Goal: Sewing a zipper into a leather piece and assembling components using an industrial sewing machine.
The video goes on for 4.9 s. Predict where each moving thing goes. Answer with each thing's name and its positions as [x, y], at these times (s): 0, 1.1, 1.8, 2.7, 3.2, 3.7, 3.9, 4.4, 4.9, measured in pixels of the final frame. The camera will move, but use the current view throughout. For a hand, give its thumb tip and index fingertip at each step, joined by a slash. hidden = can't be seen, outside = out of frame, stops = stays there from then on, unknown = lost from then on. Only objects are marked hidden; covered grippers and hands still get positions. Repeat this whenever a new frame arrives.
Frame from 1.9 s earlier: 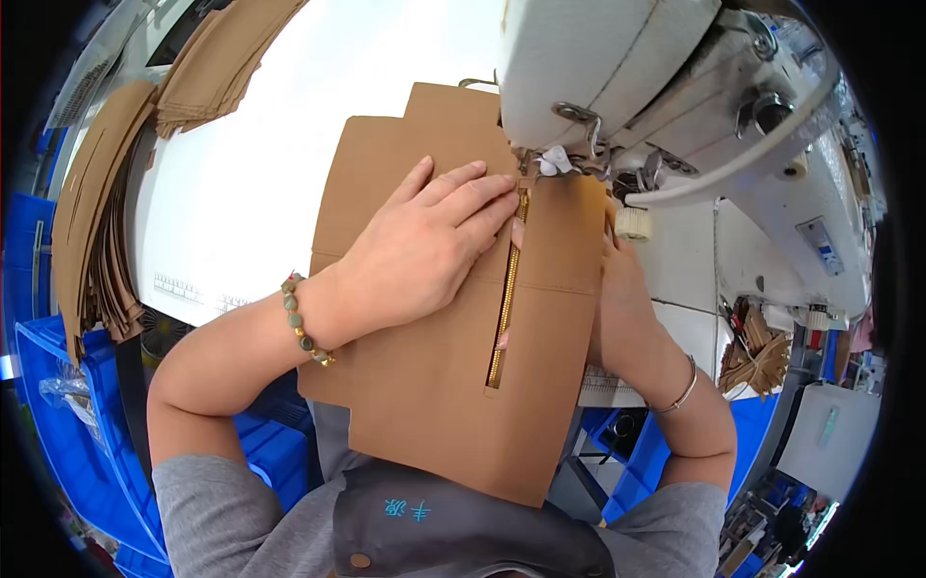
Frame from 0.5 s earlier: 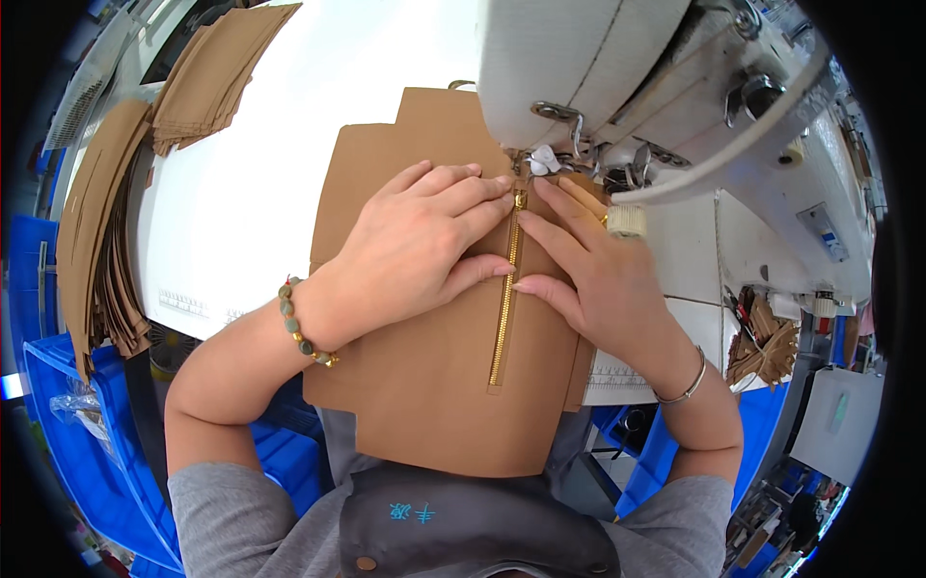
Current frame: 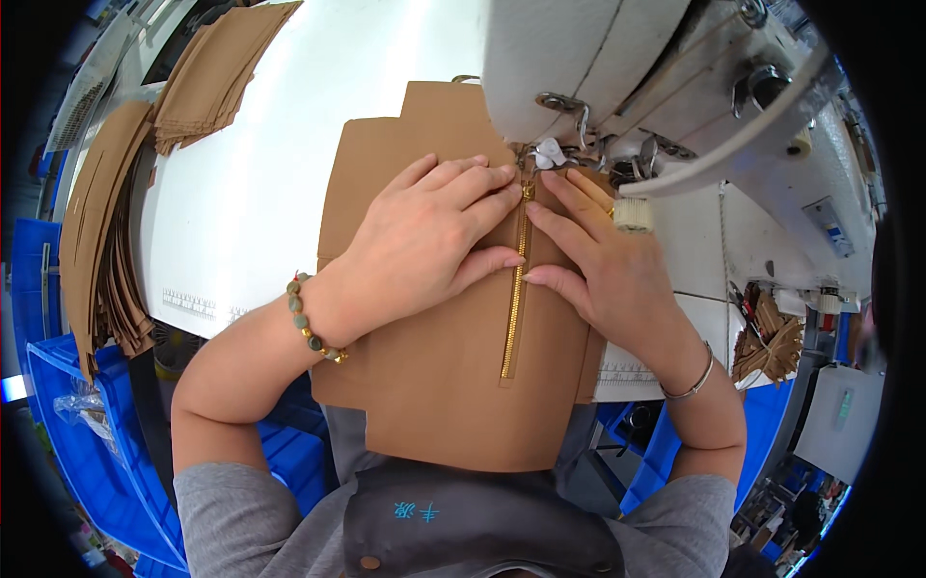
brown leather panel with gold zipper: [460, 275] [459, 276] [461, 273] [461, 274] [462, 258] [463, 254] [462, 253] [465, 252] [466, 245]
left hand: [510, 260]/[513, 188] [513, 256]/[518, 187] [510, 257]/[514, 190] [502, 281]/[516, 214] [509, 260]/[521, 196] [506, 255]/[520, 190] [505, 252]/[519, 189] [500, 299]/[511, 206] [460, 337]/[462, 338]
right hand: [530, 282]/[532, 208] [527, 276]/[532, 206] [634, 168]/[629, 159] [536, 239]/[526, 195] [542, 231]/[532, 190] [544, 225]/[536, 187] [541, 226]/[536, 198] [554, 224]/[555, 201] [566, 365]/[578, 352]

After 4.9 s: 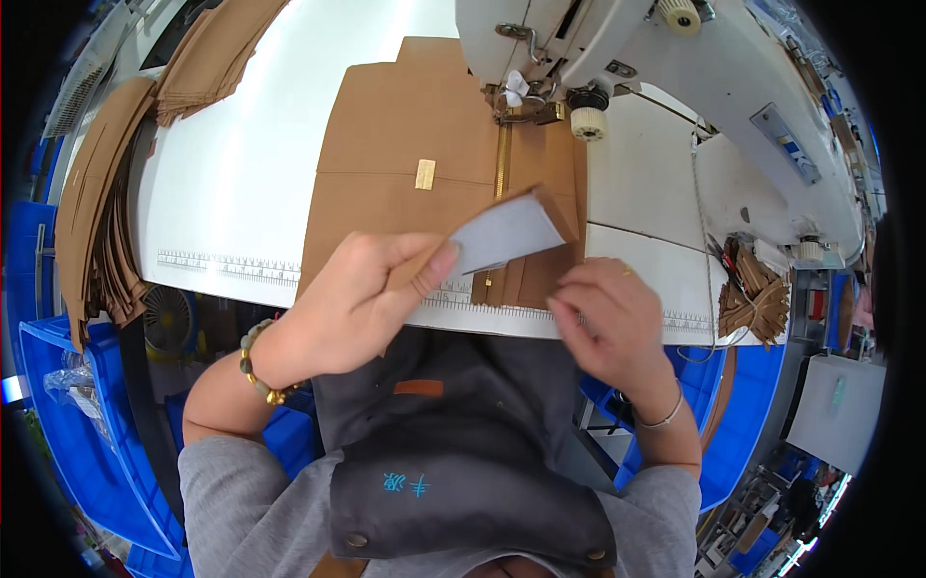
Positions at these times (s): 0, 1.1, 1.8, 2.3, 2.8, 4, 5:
brown leather panel with gold zipper: [449, 185] [444, 184] [448, 192] [446, 192] [448, 192] [456, 142] [456, 97]
left hand: [443, 265]/[446, 276] [437, 241]/[432, 280] [447, 347]/[488, 292] [450, 351]/[482, 292] [473, 361]/[479, 294] [480, 243]/[492, 144] [485, 206]/[486, 149]
right hand: [549, 303]/[560, 287] [506, 313]/[501, 293] [500, 359]/[494, 325] [510, 359]/[504, 335] [516, 313]/[516, 287] [508, 267]/[510, 225] [504, 223]/[509, 169]

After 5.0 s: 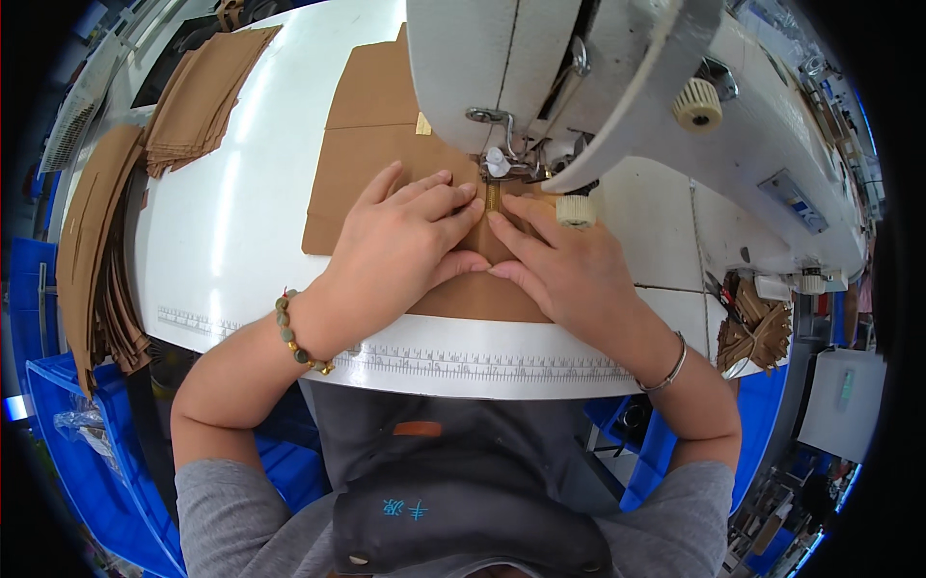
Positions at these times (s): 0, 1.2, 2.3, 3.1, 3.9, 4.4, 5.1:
brown leather panel with gold zipper: [441, 150] [435, 135] [435, 126] [443, 119] [441, 117] [441, 117] [565, 186]
left hand: [475, 265]/[474, 204] [478, 264]/[485, 204] [482, 255]/[486, 187] [490, 254]/[487, 192] [489, 252]/[485, 189] [544, 289]/[541, 220] [431, 276]/[472, 252]
right hand: [496, 280]/[499, 225] [502, 266]/[504, 213] [501, 251]/[503, 203] [852, 275]/[849, 268] [870, 263]/[866, 260] [842, 278]/[841, 267] unknown

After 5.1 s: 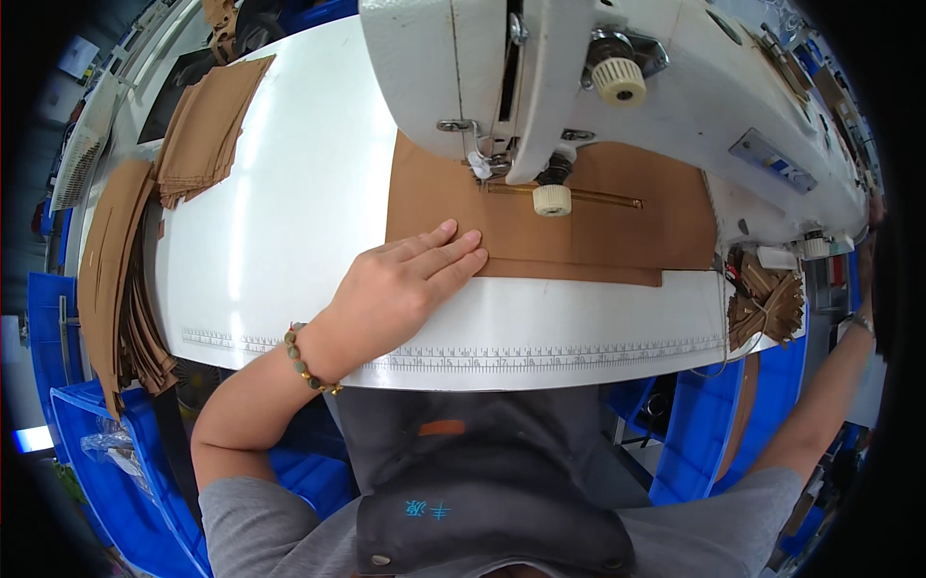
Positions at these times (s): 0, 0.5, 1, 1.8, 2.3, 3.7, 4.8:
brown leather panel with gold zipper: [557, 181] [559, 183] [564, 182] [608, 203] [575, 194] [527, 176] [523, 157]
left hand: [438, 279]/[474, 253] [444, 279]/[476, 249] [464, 267]/[497, 233] [537, 253]/[573, 199] [471, 272]/[501, 229] [399, 316]/[402, 289] [452, 155]/[463, 117]

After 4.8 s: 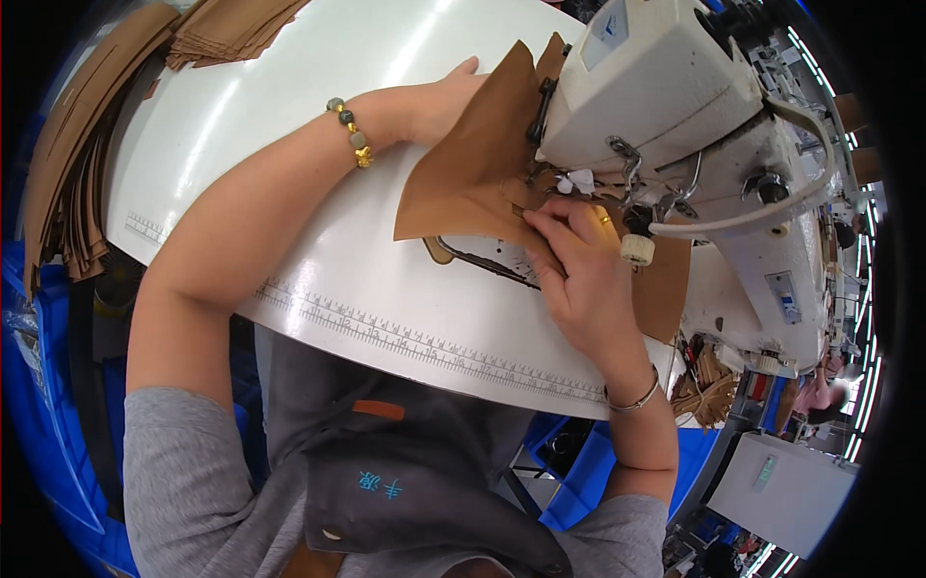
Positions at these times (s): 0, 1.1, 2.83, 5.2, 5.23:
brown leather panel with gold zipper: [564, 181] [559, 185] [566, 192] [584, 220] [582, 219]
left hand: [492, 145]/[517, 115] [511, 119]/[510, 110] [505, 242]/[524, 200] [489, 239]/[505, 205] [487, 238]/[505, 204]
right hand: [534, 256]/[533, 217] [529, 255]/[533, 216] [860, 337]/[861, 339] [523, 255]/[546, 229] [522, 254]/[546, 228]

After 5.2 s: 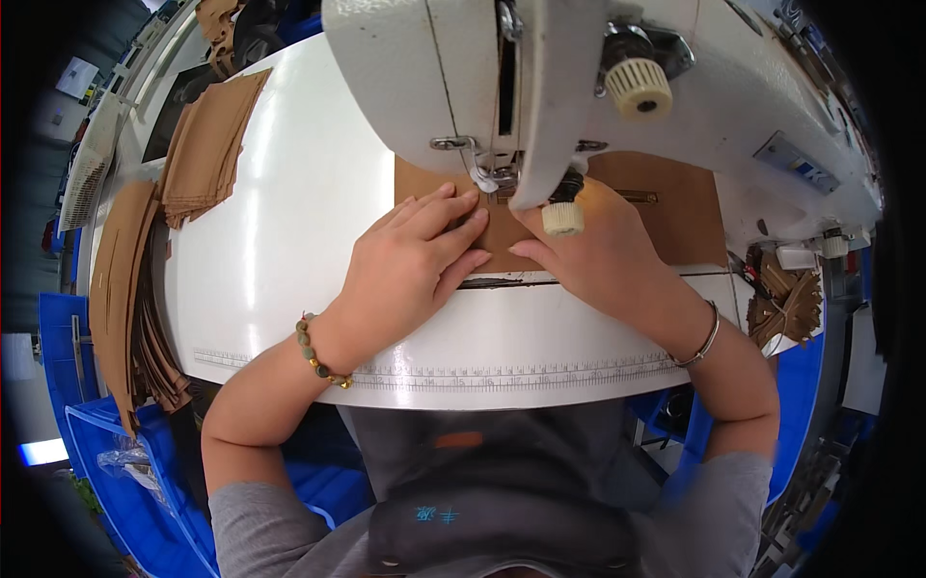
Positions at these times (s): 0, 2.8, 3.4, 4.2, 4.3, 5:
brown leather panel with gold zipper: [561, 192] [570, 181] [572, 177] [587, 250] [567, 282] [548, 300]
left hand: [478, 256]/[480, 218] [480, 234]/[479, 204] [476, 230]/[470, 214] [562, 308]/[558, 264] [525, 326]/[532, 294] [479, 298]/[468, 213]

